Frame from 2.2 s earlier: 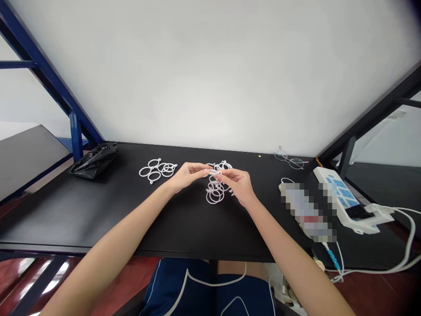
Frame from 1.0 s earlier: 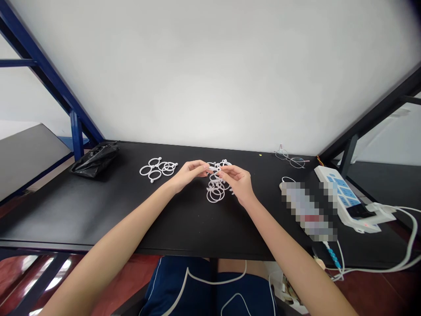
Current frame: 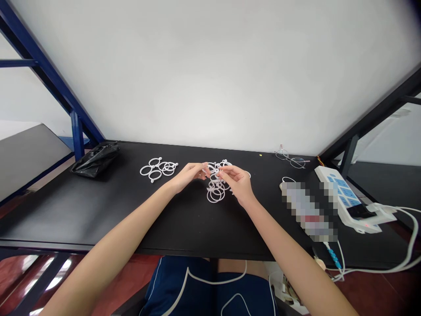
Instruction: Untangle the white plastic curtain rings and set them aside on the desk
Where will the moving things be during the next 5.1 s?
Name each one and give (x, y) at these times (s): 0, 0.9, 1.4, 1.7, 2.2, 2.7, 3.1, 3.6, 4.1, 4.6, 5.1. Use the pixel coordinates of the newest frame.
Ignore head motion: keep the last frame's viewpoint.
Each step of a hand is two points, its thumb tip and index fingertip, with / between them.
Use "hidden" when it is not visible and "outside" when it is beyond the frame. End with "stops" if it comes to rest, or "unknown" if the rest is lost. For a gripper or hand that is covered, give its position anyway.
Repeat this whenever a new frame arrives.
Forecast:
white plastic curtain ring: (206, 170) (197, 165) (183, 168) (182, 169) (180, 170) stops
left hand: (208, 162)/(210, 175) (204, 164)/(196, 173) (188, 166)/(186, 172) (183, 168)/(182, 170) (184, 168)/(183, 166) (201, 173)/(205, 169) (203, 176)/(205, 175) (201, 175)/(205, 177) (202, 175)/(204, 178) (205, 174)/(207, 178) (207, 172)/(207, 176)

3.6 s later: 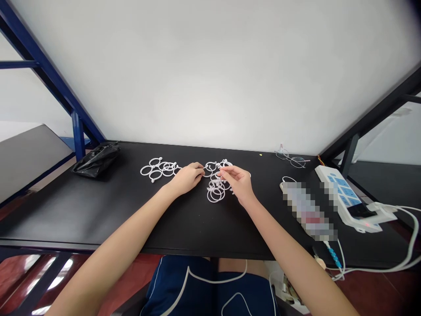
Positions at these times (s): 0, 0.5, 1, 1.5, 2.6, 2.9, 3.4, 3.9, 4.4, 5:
left hand: (201, 174)/(205, 176) (202, 175)/(204, 177) (205, 173)/(208, 178) (207, 172)/(207, 176) (215, 179)/(213, 173) (216, 181)/(214, 175) stops

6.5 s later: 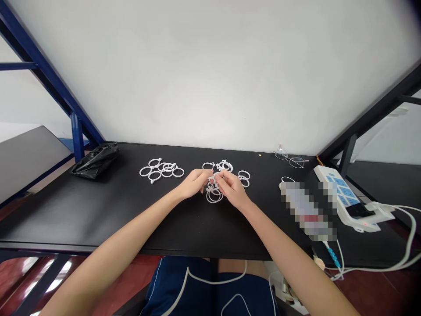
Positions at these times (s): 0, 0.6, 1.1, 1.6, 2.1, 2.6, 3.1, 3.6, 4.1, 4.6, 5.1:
white plastic curtain ring: (211, 178) (212, 179) (212, 179) (211, 178) (211, 178) (211, 178) (211, 177) (209, 172) (189, 162) (186, 164) (183, 166)
left hand: (212, 170)/(211, 183) (211, 173)/(210, 184) (212, 174)/(209, 184) (211, 174)/(210, 183) (212, 173)/(211, 184) (212, 173)/(212, 184) (214, 170)/(215, 184) (212, 165)/(210, 175) (193, 159)/(191, 165) (187, 165)/(185, 166) (197, 166)/(197, 166)
right hand: (216, 175)/(218, 184) (216, 176)/(218, 185) (216, 176)/(217, 185) (216, 176)/(218, 184) (216, 175)/(217, 185) (215, 176)/(218, 185) (215, 176)/(219, 186) (215, 176)/(225, 188) (218, 173)/(229, 185) (218, 174)/(226, 185) (217, 174)/(225, 185)

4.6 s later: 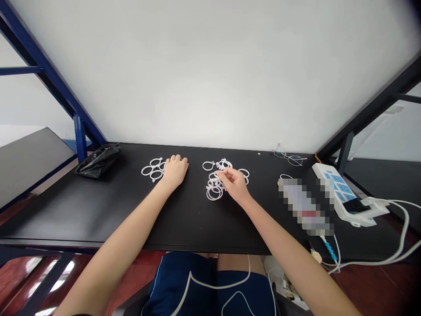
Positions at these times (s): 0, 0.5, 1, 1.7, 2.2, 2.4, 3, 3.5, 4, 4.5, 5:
white plastic curtain ring: hidden hidden (211, 184) (212, 178) (211, 178) (211, 178) (211, 171) (212, 173) stops
left hand: (187, 164)/(185, 165) (196, 165)/(197, 165) (213, 188)/(208, 186) (211, 180)/(207, 184) (210, 177)/(210, 181) (210, 176)/(210, 180) (209, 170)/(212, 166) (213, 179)/(218, 169) stops
right hand: (217, 172)/(225, 183) (216, 172)/(224, 183) (218, 170)/(226, 182) (216, 171)/(225, 182) (210, 182)/(216, 183) (210, 180)/(216, 183) (215, 174)/(219, 177) (215, 174)/(217, 178) (214, 174)/(216, 176) stops

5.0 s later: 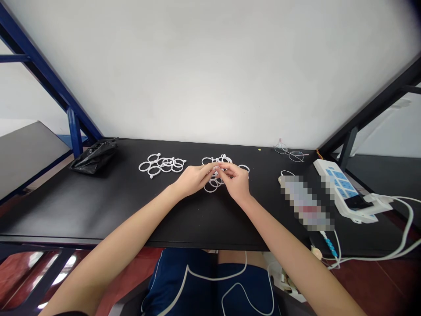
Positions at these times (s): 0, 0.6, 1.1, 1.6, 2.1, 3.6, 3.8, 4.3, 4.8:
white plastic curtain ring: (214, 169) (215, 169) (210, 167) (210, 168) (209, 168) (204, 167) stops
left hand: (213, 172)/(220, 163) (215, 174)/(221, 162) (213, 169)/(213, 163) (216, 168)/(211, 171) (215, 166)/(208, 173) stops
right hand: (216, 169)/(218, 170) (216, 169)/(216, 166) (218, 167)/(217, 170) (218, 166)/(217, 167) (218, 167)/(218, 175) (214, 170)/(216, 180) stops

